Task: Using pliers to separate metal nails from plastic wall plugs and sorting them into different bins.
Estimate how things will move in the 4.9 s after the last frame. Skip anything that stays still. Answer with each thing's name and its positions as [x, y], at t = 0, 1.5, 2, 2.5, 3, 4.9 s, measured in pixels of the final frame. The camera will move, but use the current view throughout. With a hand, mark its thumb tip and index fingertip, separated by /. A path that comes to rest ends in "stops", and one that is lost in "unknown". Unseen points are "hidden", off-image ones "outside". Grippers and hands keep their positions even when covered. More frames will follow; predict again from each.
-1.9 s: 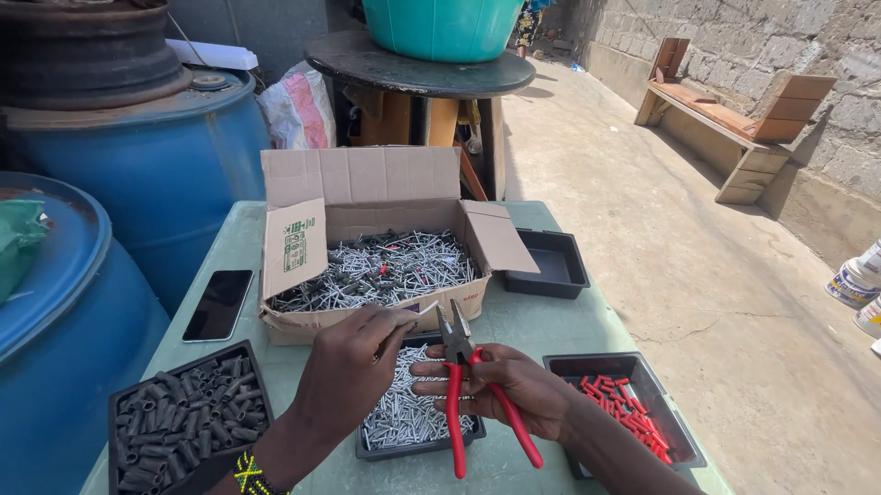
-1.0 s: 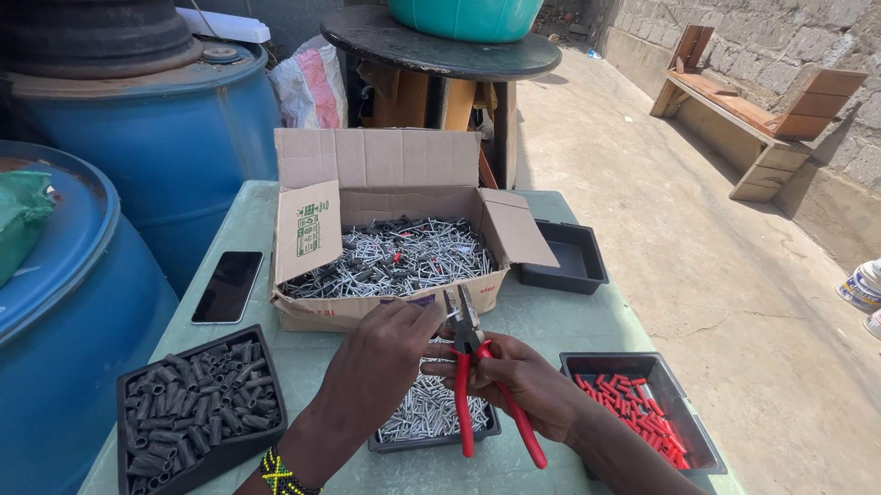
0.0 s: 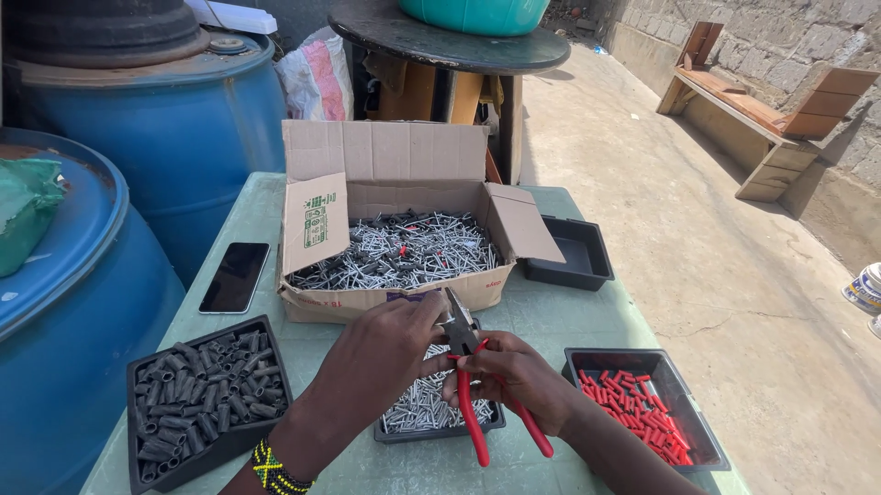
red-handled pliers: [468, 353] [438, 363] [453, 366] [453, 350] [451, 347] [439, 362]
thin silver nail: [449, 320] [417, 320] [436, 324] [433, 317] [430, 309] [426, 336]
right hand: [460, 360]/[445, 352] [426, 368]/[400, 382] [428, 372]/[438, 394] [436, 355]/[436, 376] [440, 352]/[415, 357] [429, 369]/[415, 390]

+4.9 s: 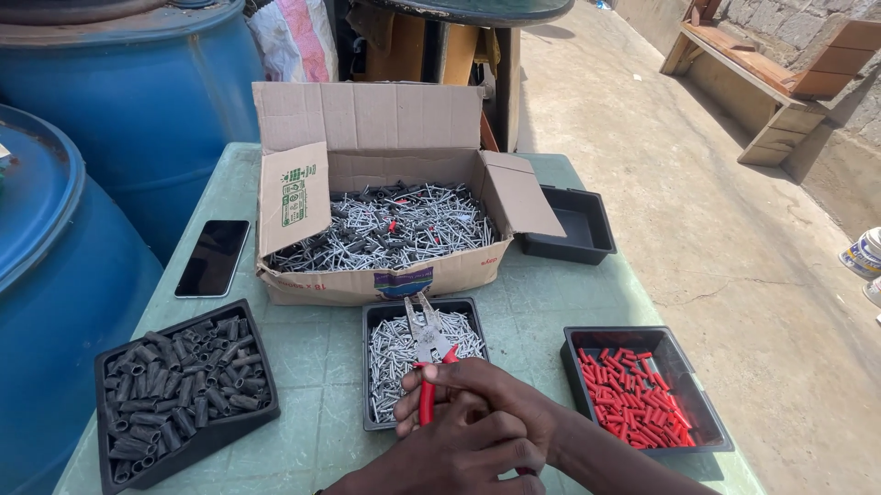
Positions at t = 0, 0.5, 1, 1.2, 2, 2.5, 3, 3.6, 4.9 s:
red-handled pliers: [434, 357] [458, 359] [470, 339] [463, 348] [446, 356] [460, 354] [460, 353] [477, 349] [458, 377]
thin silver nail: [418, 329] [436, 317] [453, 305] [449, 314] [446, 319] [445, 322] hidden hidden hidden
right hand: [423, 366]/[408, 388] [429, 357]/[454, 387] [446, 341]/[456, 370] [438, 342]/[451, 378] [436, 353]/[409, 371] [440, 349]/[436, 374] [437, 349]/[432, 380] [450, 333]/[469, 371] [437, 391]/[436, 428]

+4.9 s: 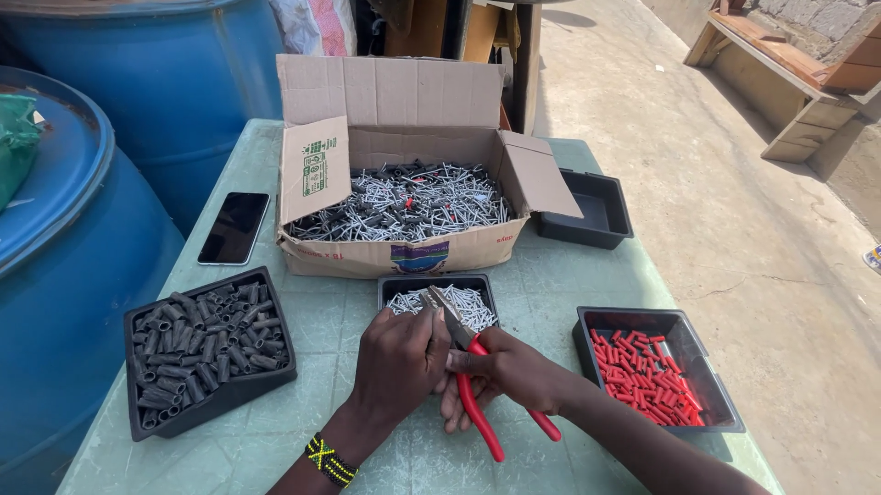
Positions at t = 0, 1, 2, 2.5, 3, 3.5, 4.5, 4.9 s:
red-handled pliers: [467, 345] [498, 312] [511, 299] [524, 282] [488, 308] [480, 313] [486, 315] [493, 304]
thin silver nail: hidden hidden hidden hidden [445, 259] [455, 294] [459, 295] [463, 281]
left hand: [440, 317]/[427, 344] [424, 300]/[427, 292] [441, 186]/[453, 177] [408, 163]/[426, 149] [401, 275]/[422, 263] [408, 314]/[431, 287] [421, 308]/[438, 298] [524, 434]/[539, 422]
right hand: [445, 358]/[444, 393] [487, 332]/[464, 338] [490, 314]/[478, 320] [502, 291]/[483, 295] [475, 318]/[447, 320] [469, 318]/[445, 331] [471, 319]/[447, 333] [475, 304]/[451, 320]

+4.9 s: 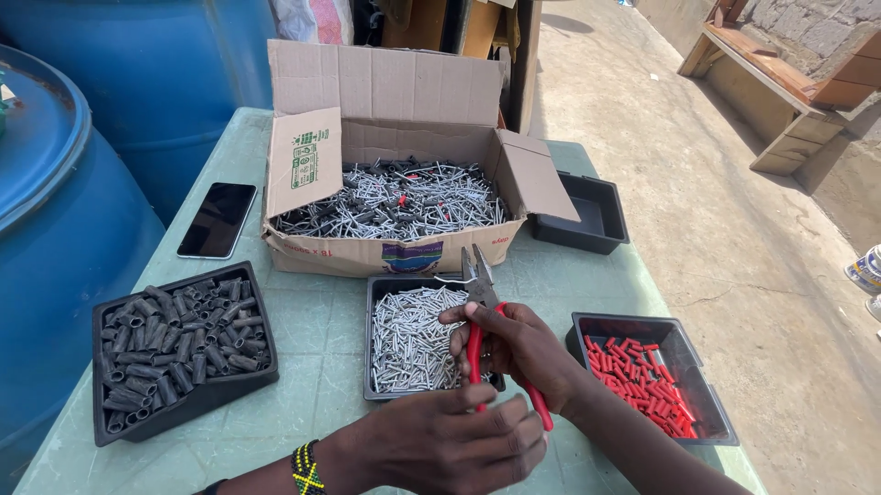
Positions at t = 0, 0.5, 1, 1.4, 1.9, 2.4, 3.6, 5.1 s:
red-handled pliers: [485, 305] [473, 310] [472, 338] [481, 318] [455, 329] [447, 336] [466, 334] [451, 338]
thin silver nail: [454, 281] [457, 271] [450, 285] [463, 287] [423, 294] [426, 307] hidden [440, 307]
left hand: [515, 444]/[530, 431] [528, 480]/[516, 449] [522, 448]/[516, 458] [439, 294]/[463, 263] [397, 312]/[409, 287] [426, 332]/[422, 304] [553, 489]/[541, 459] [438, 303]/[406, 322]
right hand: [466, 305]/[441, 322] [460, 304]/[426, 324] [447, 328]/[466, 367] [454, 316]/[460, 354] [443, 332]/[410, 342] [438, 336]/[408, 347] [440, 329]/[443, 360] [438, 340]/[405, 350]

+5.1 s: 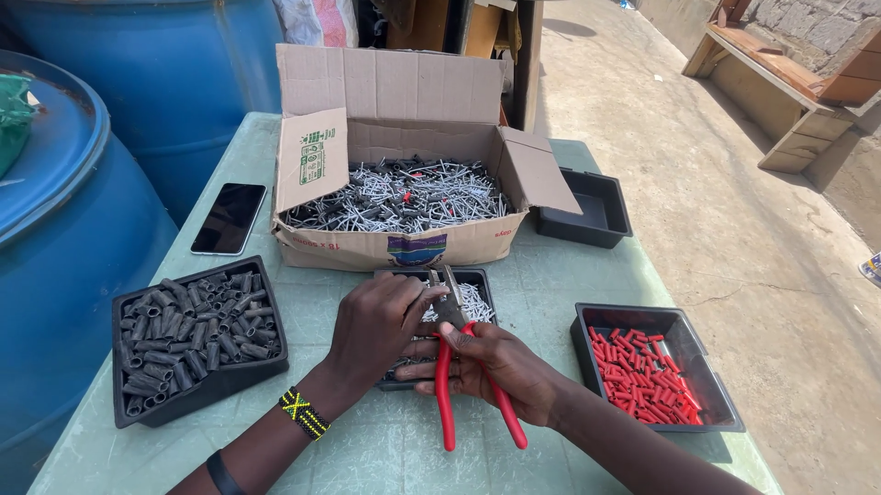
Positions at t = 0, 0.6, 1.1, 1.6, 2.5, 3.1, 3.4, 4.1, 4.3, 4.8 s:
red-handled pliers: [454, 325] [456, 333] [468, 321] [465, 333] [485, 305] [475, 312] [470, 313] [516, 276] [526, 270] [517, 282]
left hand: [442, 291]/[411, 311] [443, 302]/[446, 307] [524, 467]/[537, 440] [543, 455]/[524, 450] [482, 310]/[482, 315] [459, 289]/[448, 290] [451, 277]/[436, 311] [420, 275]/[401, 287] [417, 205]/[415, 208] [409, 198]/[422, 196]
right hand: [441, 325]/[410, 336] [436, 338]/[436, 368] [450, 316]/[420, 323] [441, 324]/[451, 358] [461, 306]/[457, 323] [456, 314]/[444, 342] [450, 317]/[434, 353] [503, 272]/[465, 274] [511, 270]/[469, 273] [503, 283]/[463, 289]

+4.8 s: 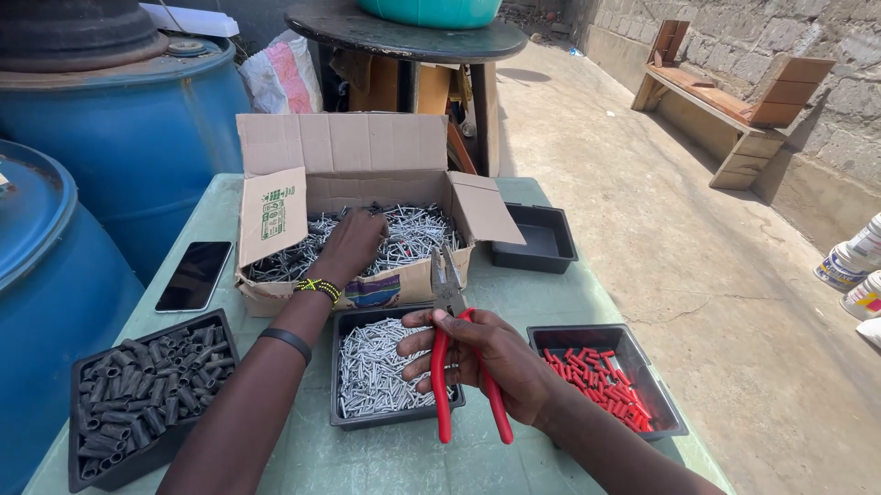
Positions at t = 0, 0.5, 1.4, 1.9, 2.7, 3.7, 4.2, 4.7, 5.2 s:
red-handled pliers: [450, 311] [427, 328] [423, 332] [431, 328] [433, 370] [413, 346] [417, 345] [426, 332] [432, 354]
thin silver nail: hidden [357, 220] [404, 299] [423, 307] [413, 334] [398, 312] [407, 318] hidden hidden
left hand: [368, 243]/[380, 240] [350, 247]/[367, 228] [383, 318]/[399, 297] [414, 333]/[414, 315] [476, 440]/[484, 447] [390, 305]/[381, 338] [401, 319]/[392, 323] [478, 452]/[492, 449] [476, 449]/[479, 446]
right hand: [436, 313]/[404, 322] [413, 332]/[387, 336] [408, 332]/[394, 353] [413, 328]/[408, 361] [392, 367]/[421, 403] [394, 352]/[377, 356] [398, 349]/[384, 362] [413, 331]/[403, 359] [410, 343]/[420, 382]

